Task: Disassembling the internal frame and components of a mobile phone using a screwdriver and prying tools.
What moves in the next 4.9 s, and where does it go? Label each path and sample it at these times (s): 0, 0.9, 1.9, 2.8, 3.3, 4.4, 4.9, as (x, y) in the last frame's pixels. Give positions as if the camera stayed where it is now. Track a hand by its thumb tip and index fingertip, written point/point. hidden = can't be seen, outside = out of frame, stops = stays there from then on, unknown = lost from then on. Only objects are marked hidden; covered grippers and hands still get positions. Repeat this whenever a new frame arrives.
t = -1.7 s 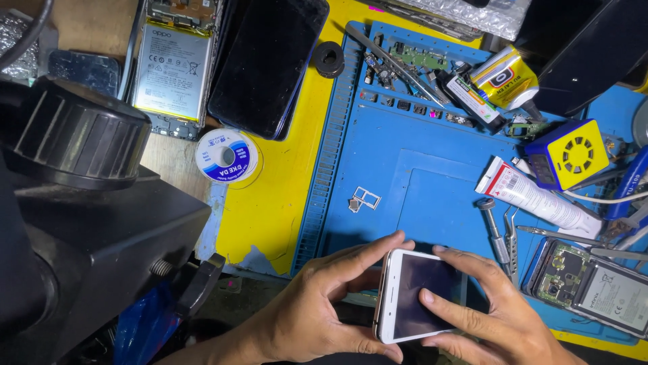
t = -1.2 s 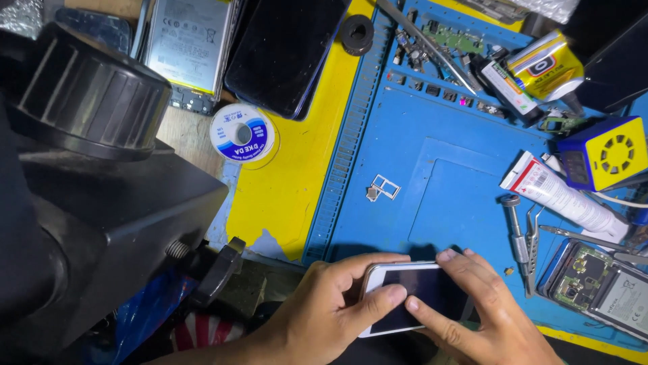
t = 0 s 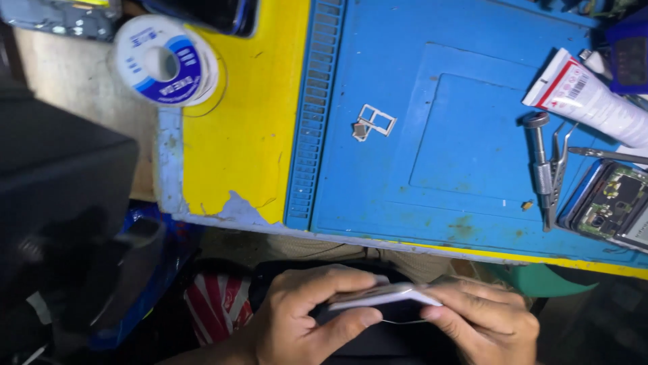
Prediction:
white and gold smartphone: (385, 298) outside outside outside (457, 361) (450, 362) (438, 358)
left hand: (377, 317)/(375, 283) outside/(408, 348) outside/(446, 357) outside/(437, 357) (430, 360)/(431, 351) (421, 363)/(421, 355) (420, 360)/(423, 354)
right hand: (421, 306)/(419, 284) outside/(419, 345) outside/(462, 357) outside/(452, 359) (450, 364)/(458, 358) outside/(446, 362) outside/(422, 353)

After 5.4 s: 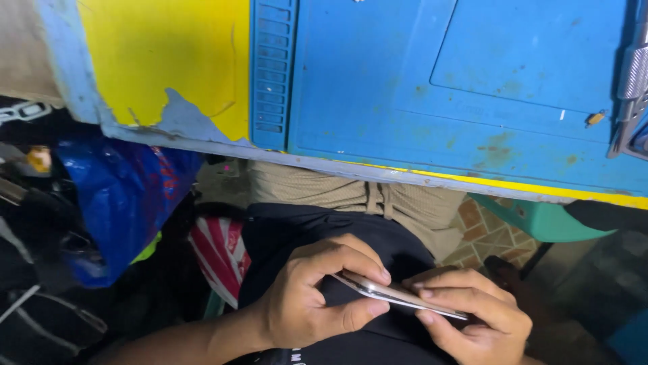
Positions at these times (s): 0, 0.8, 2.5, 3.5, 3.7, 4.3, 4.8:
white and gold smartphone: (397, 294) (379, 312) hidden outside outside outside outside
left hand: (384, 306)/(385, 278) (389, 326)/(387, 303) unknown
right hand: (417, 309)/(423, 294) (391, 330)/(390, 302) (552, 155)/(598, 75) outside outside (638, 289)/outside (647, 274)/outside

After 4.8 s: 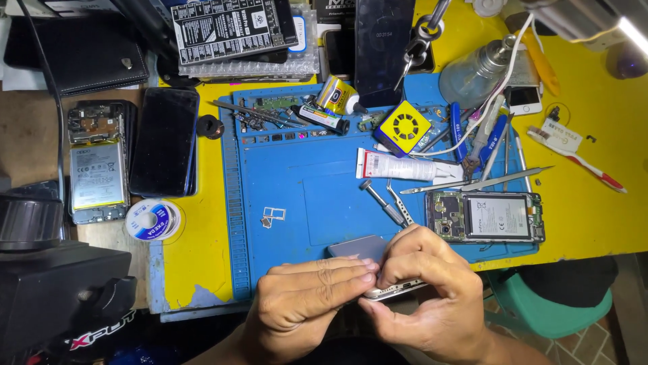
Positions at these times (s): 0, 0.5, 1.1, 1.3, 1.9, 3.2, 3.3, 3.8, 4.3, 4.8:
white and gold smartphone: (380, 270) (380, 271) (376, 264) (380, 259) (346, 259) (326, 270) (327, 271) (323, 262) (314, 271) (336, 289)
left hand: (363, 306)/(372, 282) (366, 309)/(373, 284) (350, 278)/(360, 268) (350, 268)/(357, 254) (368, 268)/(334, 220) (363, 297)/(342, 220) (363, 296)/(339, 221) (350, 299)/(337, 200) (331, 318)/(342, 202) (372, 309)/(348, 228)
right hand: (357, 295)/(381, 285) (356, 293)/(381, 287) (372, 287)/(378, 259) (382, 269)/(381, 251) (346, 269)/(358, 247) (520, 149)/(518, 147) (513, 155)/(511, 149) (399, 211)/(399, 203) (408, 197)/(409, 190) (541, 148)/(540, 138)

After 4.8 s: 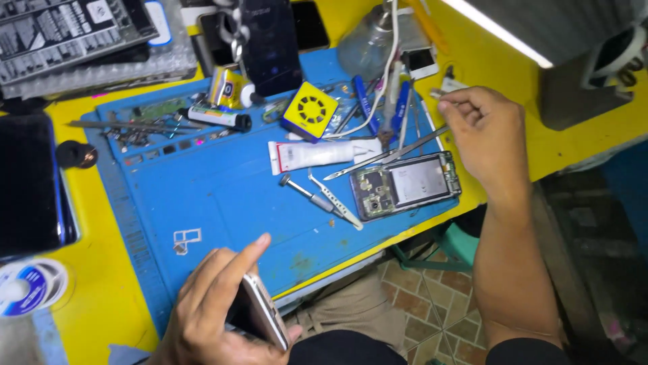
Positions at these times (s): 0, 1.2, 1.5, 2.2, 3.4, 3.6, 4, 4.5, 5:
white and gold smartphone: (258, 309) (272, 285) (276, 292) (268, 315) (265, 327) (263, 328) (264, 327) (266, 325) (271, 326)
blue-handled flush cutters: (384, 112) (419, 82) (358, 192) (343, 286) (330, 289) stops
left hand: (302, 319)/(260, 238) (309, 295)/(274, 223) (315, 304)/(280, 236) (308, 325)/(281, 262) (306, 342)/(279, 268) (304, 344)/(276, 269) (304, 344)/(277, 268) (306, 338)/(281, 266) (312, 342)/(285, 267)
right hand: (438, 110)/(436, 101) (438, 99)/(432, 100) (396, 182)/(377, 208) (346, 294)/(323, 248) (329, 305)/(316, 260) (327, 306)/(313, 261) (330, 302)/(315, 258) (342, 306)/(322, 257) (333, 307)/(320, 259)

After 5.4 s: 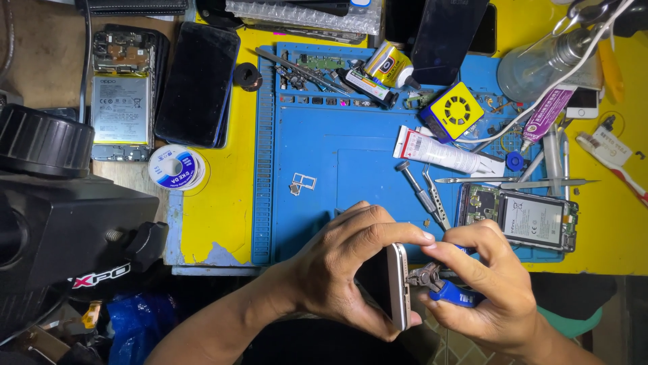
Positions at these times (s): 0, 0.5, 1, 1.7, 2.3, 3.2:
white and gold smartphone: (389, 284) (370, 254) (388, 255) (370, 260) (336, 285) (330, 281)
blue-handled flush cutters: (443, 280) (402, 194) (404, 187) stops
left hand: (421, 314)/(422, 236) (406, 299)/(380, 213) (422, 280)/(407, 214) (388, 281)/(379, 228) (344, 332)/(357, 296) (343, 323)/(341, 300)
right hand: (424, 294)/(433, 244) (389, 206)/(399, 165) (416, 261)/(419, 245) (397, 216)/(406, 211) (357, 316)/(356, 286) (360, 315)/(357, 286)

